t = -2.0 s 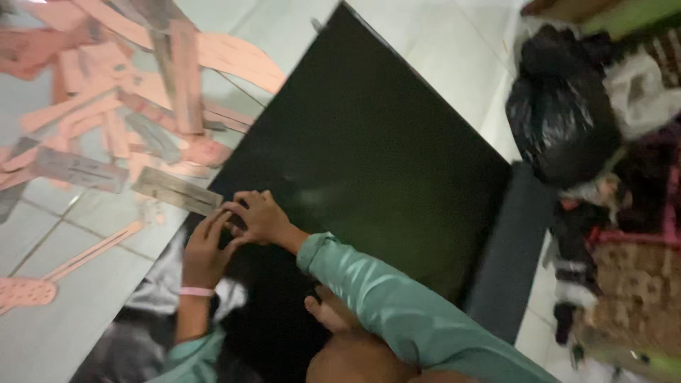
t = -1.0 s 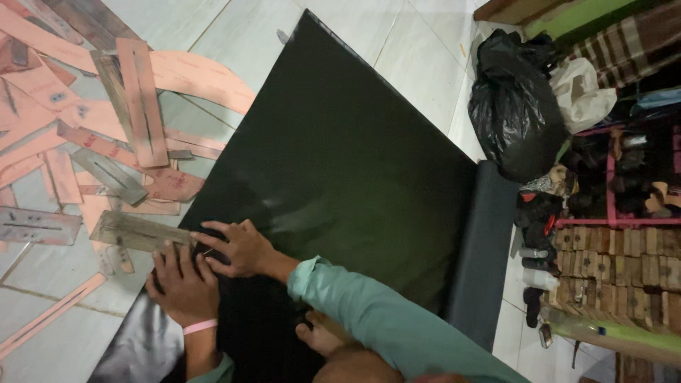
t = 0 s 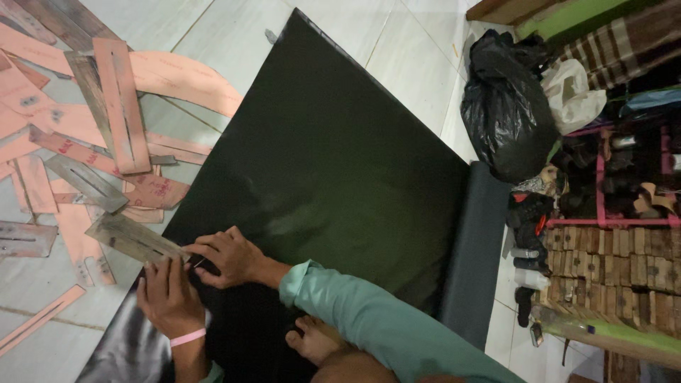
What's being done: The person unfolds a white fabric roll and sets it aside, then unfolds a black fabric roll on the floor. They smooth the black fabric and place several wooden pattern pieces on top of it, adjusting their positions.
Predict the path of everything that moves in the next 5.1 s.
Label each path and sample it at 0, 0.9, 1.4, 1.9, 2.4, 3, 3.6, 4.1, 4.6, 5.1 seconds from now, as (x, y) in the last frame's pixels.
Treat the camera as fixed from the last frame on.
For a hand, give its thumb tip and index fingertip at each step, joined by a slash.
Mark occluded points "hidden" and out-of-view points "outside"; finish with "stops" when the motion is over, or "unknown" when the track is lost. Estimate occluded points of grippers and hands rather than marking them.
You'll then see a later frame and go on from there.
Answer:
rectangular slotted wooden pattern piece: (136, 240) (142, 267) (199, 256) (221, 233) (226, 227) stops
thin silver marking pen: (199, 263) (202, 258) hidden hidden hidden hidden (201, 342) hidden hidden hidden
left hand: (188, 267)/(178, 256) (118, 310)/(108, 310) (193, 292)/(171, 282) (197, 273)/(175, 266) (185, 301)/(173, 301) (116, 382)/outside unknown
right hand: (199, 273)/(187, 248) (197, 267)/(191, 236) (206, 270)/(204, 247) (202, 275)/(193, 256) (195, 259)/(188, 241) (201, 346)/(191, 345) (192, 345)/(182, 339) (191, 348)/(180, 343) (194, 329)/(185, 324) outside

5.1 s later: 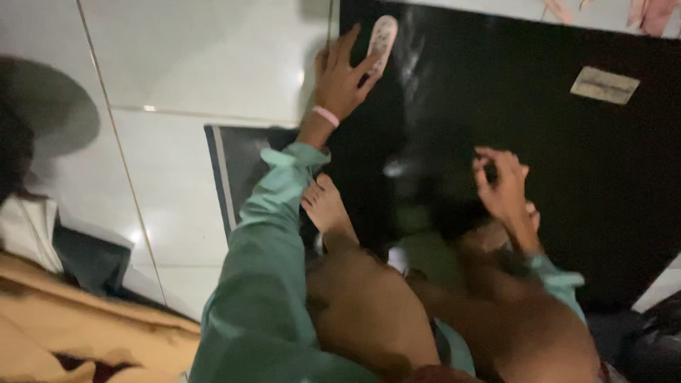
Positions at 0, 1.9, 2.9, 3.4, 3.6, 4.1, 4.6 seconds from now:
rectangular slotted wooden pattern piece: (604, 85) (604, 85) (454, 71) (372, 106) (372, 108) (363, 103) (358, 101)
small pink oval pattern piece with holes: (381, 45) (362, 54) stops
thin silver marking pen: hidden hidden hidden (389, 142) (393, 128) (380, 130) (377, 128)
left hand: (376, 73)/(379, 50) (344, 53)/(343, 56) (340, 54)/(336, 62) unknown
right hand: (472, 166)/(473, 153) (509, 59)/(538, 40) (436, 118)/(446, 98) (378, 141)/(380, 116) (382, 145)/(384, 106) (366, 143)/(369, 104) (364, 143)/(366, 102)

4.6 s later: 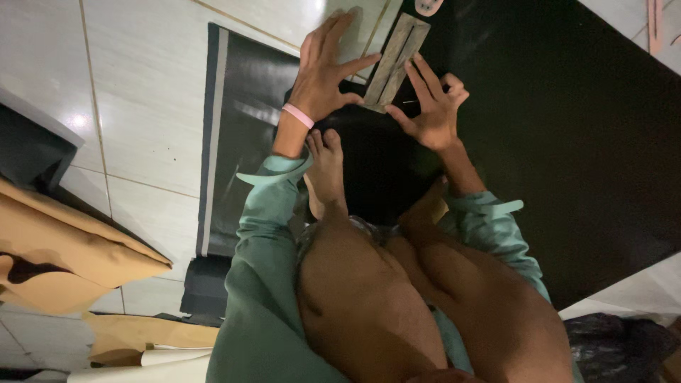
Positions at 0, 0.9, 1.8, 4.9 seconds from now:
right hand: (388, 114)/(408, 67) (386, 107)/(409, 64) (386, 110)/(408, 64) (442, 22)/outside

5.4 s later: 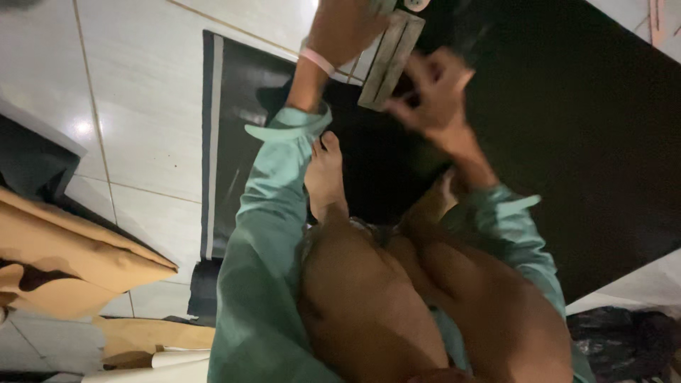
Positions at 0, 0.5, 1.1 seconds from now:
rectangular slotted wooden pattern piece: (390, 61) (409, 39) (420, 4)
small pink oval pattern piece with holes: (416, 3) outside outside
thin silver marking pen: hidden (410, 100) (424, 73)
left hand: (388, 19)/(385, 1) outside (369, 8)/outside
right hand: (393, 105)/(409, 61) (396, 95)/(408, 64) (405, 65)/(423, 29)

